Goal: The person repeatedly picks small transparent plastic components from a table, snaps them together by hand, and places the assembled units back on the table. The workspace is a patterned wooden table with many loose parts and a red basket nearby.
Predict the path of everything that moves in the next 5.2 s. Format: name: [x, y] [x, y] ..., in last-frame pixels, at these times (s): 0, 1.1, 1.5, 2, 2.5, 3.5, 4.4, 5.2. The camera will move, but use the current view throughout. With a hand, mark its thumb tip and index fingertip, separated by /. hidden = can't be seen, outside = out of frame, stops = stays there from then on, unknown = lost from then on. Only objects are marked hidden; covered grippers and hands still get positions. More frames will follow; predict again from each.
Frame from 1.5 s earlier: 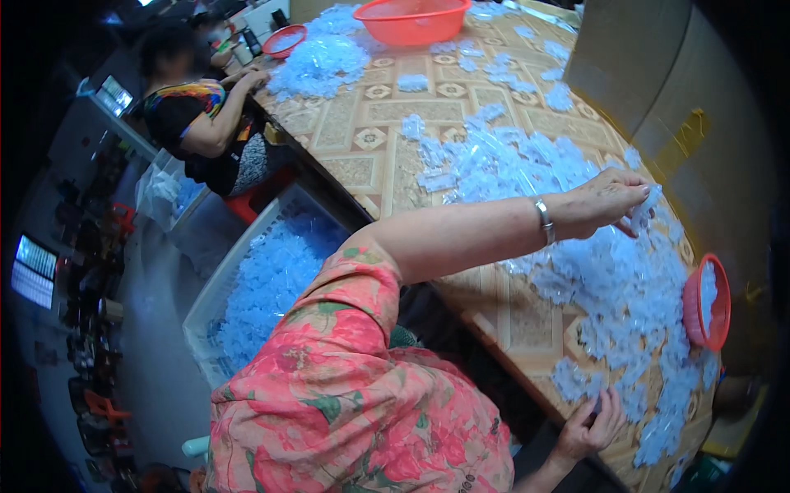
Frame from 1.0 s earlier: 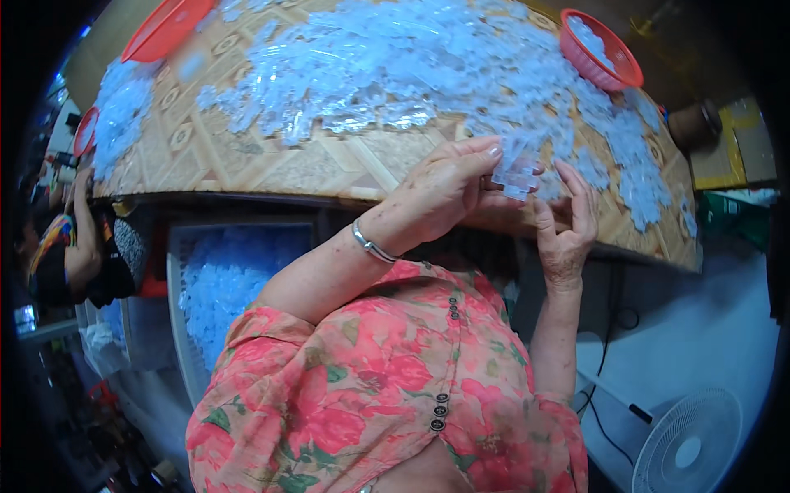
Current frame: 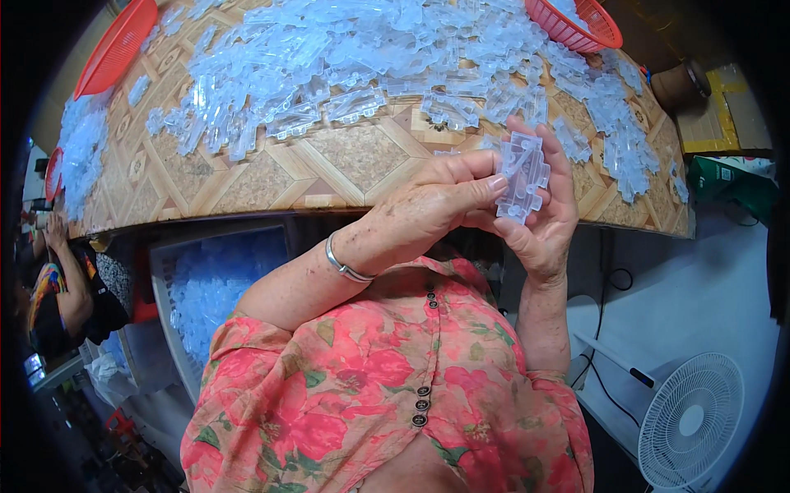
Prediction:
clear plastic shell piece: [521, 177] [547, 192] [541, 185] [517, 174] [518, 175] [524, 151] [574, 138] hidden
clear plastic shell piece: [449, 111] [450, 151] [486, 155] [496, 160] [488, 158] [482, 170] stops
clear plastic shell with round hole: hidden hidden hidden hidden hidden hidden outside [485, 136]
left hand: [506, 180]/[530, 170] [458, 169]/[438, 133] [463, 139]/[482, 134] [480, 162]/[493, 136] [468, 148]/[489, 135] [459, 155]/[468, 131] outside [456, 98]/[493, 113]
right hand: [492, 223]/[539, 122] [582, 226]/[523, 148] [540, 222]/[532, 140] [473, 200]/[535, 135] [486, 197]/[535, 130] [535, 160]/[529, 134] [573, 165]/[604, 138] [626, 180]/[650, 181]

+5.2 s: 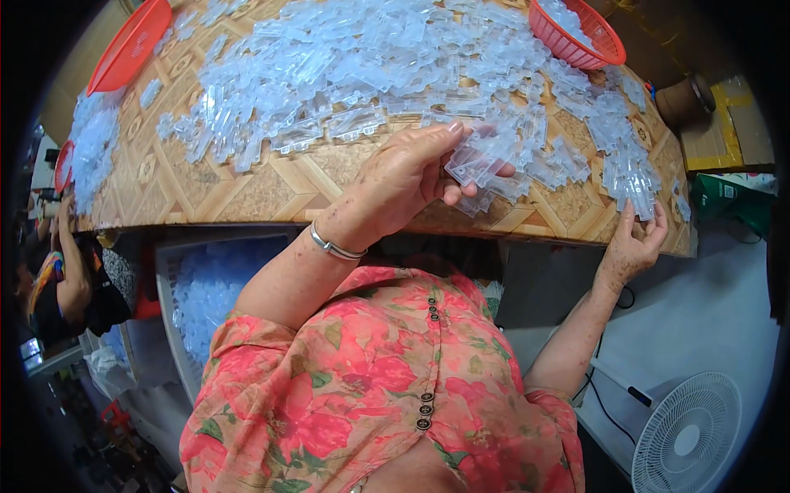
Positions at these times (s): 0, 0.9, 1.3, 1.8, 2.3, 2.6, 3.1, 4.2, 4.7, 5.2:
clear plastic shell with round hole: [480, 157] [467, 160] [493, 182] [503, 196] [502, 198] [502, 202] [500, 199] [481, 168] [437, 141] [453, 157]
clear plastic shell piece: [637, 201] [559, 202] [557, 206] [511, 203] [507, 202] [506, 206] [502, 202] [482, 172] [438, 144] [455, 159]
left hand: [452, 119]/[490, 133] [433, 124]/[476, 120] [471, 164]/[493, 152] [487, 191]/[507, 170] [484, 197]/[505, 172] [486, 206]/[509, 177] [492, 232]/[509, 159] [477, 185]/[470, 157] [439, 158]/[430, 127] [459, 173]/[443, 138]
right hand: [625, 199]/[649, 199] [539, 222]/[584, 182] [527, 227]/[579, 175] [483, 231]/[535, 163] [478, 228]/[528, 161] [477, 229]/[528, 164] [479, 224]/[531, 166] [534, 167]/[540, 137] [542, 89]/[552, 91] [538, 83]/[546, 83]

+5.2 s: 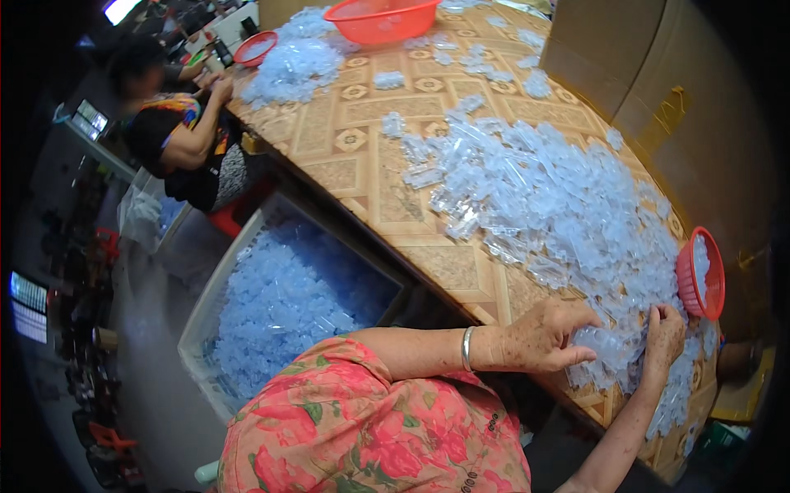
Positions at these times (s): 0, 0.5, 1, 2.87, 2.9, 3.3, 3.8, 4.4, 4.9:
clear plastic shell with round hole: [592, 341] [591, 353] [593, 353] [553, 344] [552, 341] [552, 339] [554, 339] [547, 344] [548, 346]
clear plastic shell piece: [592, 344] [591, 355] [593, 355] [554, 347] [553, 345] [551, 341] [553, 342] [546, 347] [547, 348]
left hand: [588, 354]/[595, 326] [587, 368]/[598, 338] [591, 372]/[600, 342] [536, 350]/[552, 331] [537, 351]/[552, 331] [534, 345]/[550, 311] [549, 325]/[554, 316] [554, 329]/[554, 329] [554, 330]/[549, 334]
right hand: [655, 308]/[659, 309] [658, 305]/[661, 311] [632, 410]/[629, 413] [554, 345]/[564, 335] [554, 345]/[565, 336] [554, 345]/[573, 322] [560, 338]/[572, 320] [549, 342]/[558, 336] [548, 342]/[562, 337]

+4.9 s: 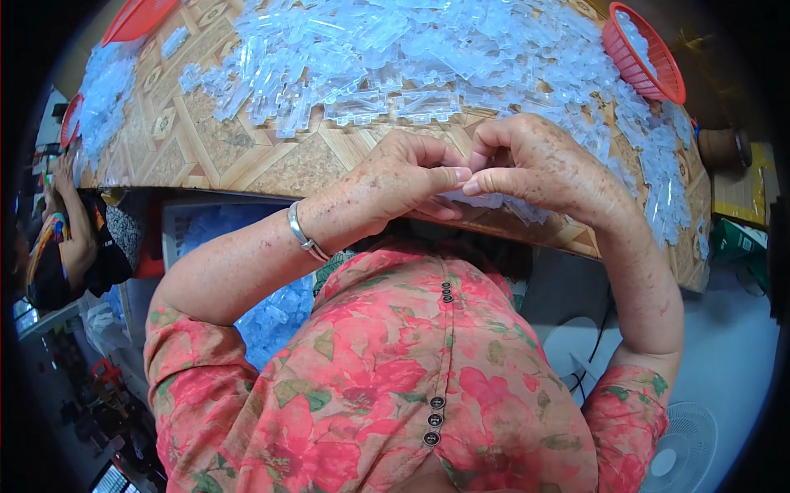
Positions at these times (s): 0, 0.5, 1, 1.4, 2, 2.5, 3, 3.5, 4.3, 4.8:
clear plastic shell with round hole: [476, 195] [268, 227] hidden hidden hidden hidden hidden hidden hidden hidden
clear plastic shell piece: [476, 197] [268, 230] hidden hidden hidden hidden hidden hidden hidden hidden
clear plastic shell with round hole: [426, 105] [426, 105] [426, 105] [433, 110] [537, 170] [530, 161] [515, 145] [515, 146] [551, 161] [552, 168]
clear plastic shell piece: hidden hidden hidden hidden hidden [567, 194] [567, 194] [566, 199] [568, 170] [565, 180]
left hand: [472, 173]/[473, 177] [254, 218]/[263, 208] [416, 125]/[424, 88] [429, 124]/[432, 82] [541, 188]/[533, 164] [526, 164]/[522, 162] [486, 131]/[501, 123] [485, 136]/[499, 122] [524, 154]/[540, 130] [521, 164]/[546, 144]
right hand: [472, 191]/[490, 175] [597, 202]/[599, 196] [603, 217]/[604, 211] [597, 226]/[597, 219] [553, 188]/[561, 161] [594, 200]/[603, 179] [569, 212]/[592, 192] [559, 219]/[588, 201] [530, 197]/[553, 187] [528, 195]/[567, 182]

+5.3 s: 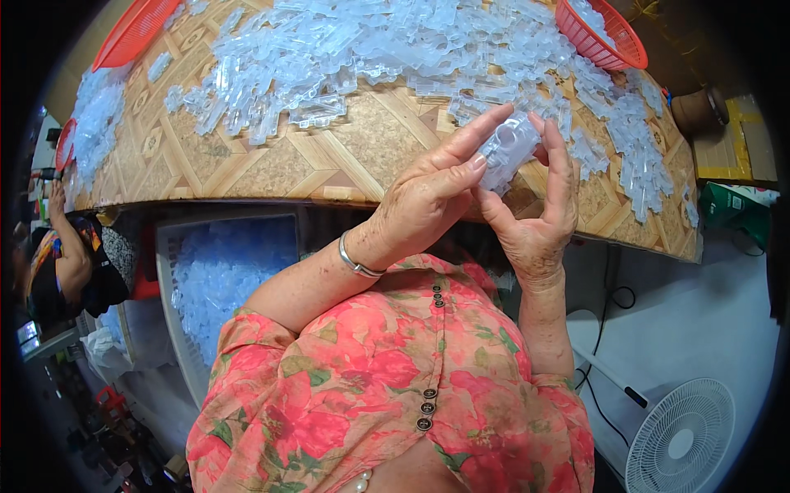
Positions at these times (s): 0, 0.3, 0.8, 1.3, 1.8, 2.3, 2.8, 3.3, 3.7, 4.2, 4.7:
clear plastic shell with round hole: [507, 150] [509, 153] [513, 158] [503, 155] [490, 180] [483, 155] [463, 134] [469, 142] [461, 174] [419, 178] [402, 171]
clear plastic shell piece: [512, 155] [513, 157] [517, 161] [505, 159] [496, 185] [489, 157] [466, 134] [469, 144] [460, 178] [412, 182] [394, 176]
small round plastic cap: hidden hidden hidden hidden hidden hidden hidden [533, 125] [486, 166] [428, 171] [416, 166]
left hand: [485, 153]/[505, 112] [491, 163]/[509, 119] [494, 175]/[512, 121] [504, 188]/[512, 122] [486, 206]/[489, 162] [485, 178]/[478, 148] [467, 154]/[459, 119] [473, 163]/[469, 125] [465, 193]/[466, 149] [416, 199]/[418, 154] [403, 186]/[388, 133]
right hand: [480, 186]/[542, 123] [483, 188]/[539, 122] [483, 189]/[541, 124] [477, 185]/[537, 128] [502, 190]/[516, 161] [529, 145]/[539, 120] [561, 80]/[569, 73] [528, 139]/[536, 108] [482, 181]/[485, 151] [428, 183]/[425, 159] [445, 155]/[447, 124]

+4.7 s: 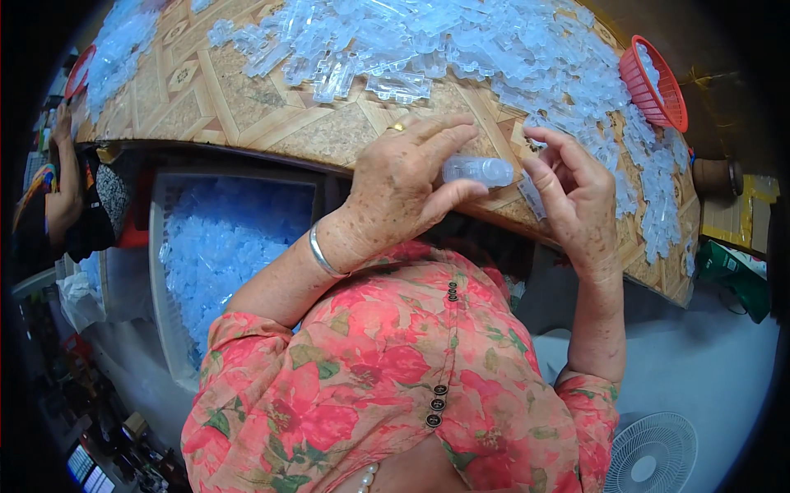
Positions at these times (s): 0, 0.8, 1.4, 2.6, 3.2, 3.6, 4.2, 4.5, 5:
clear plastic shell with round hole: [478, 171] [487, 179] [483, 179] [306, 197] hidden hidden hidden hidden hidden
clear plastic shell piece: [478, 175] [487, 182] [483, 182] [305, 201] hidden hidden hidden hidden hidden
small round plastic cap: [494, 170] hidden hidden [319, 193] hidden hidden hidden hidden hidden
clear plastic shell piece: hidden hidden hidden [552, 138] [552, 138] [553, 140] [541, 142] [541, 140] [526, 148]
left hand: [473, 185]/[475, 131] [490, 169]/[501, 164] [489, 170]/[495, 160] [293, 180]/[311, 175] [489, 169]/[507, 144] [515, 144]/[539, 133] [507, 166]/[526, 145] [522, 151]/[532, 117] [503, 150]/[537, 122]
right hand: [522, 168]/[528, 139] [494, 160]/[486, 167] [491, 156]/[487, 165] [621, 181]/[595, 162] [572, 208]/[579, 201] [545, 225]/[565, 209] [524, 225]/[556, 189] [523, 223]/[556, 185] [527, 221]/[559, 191]

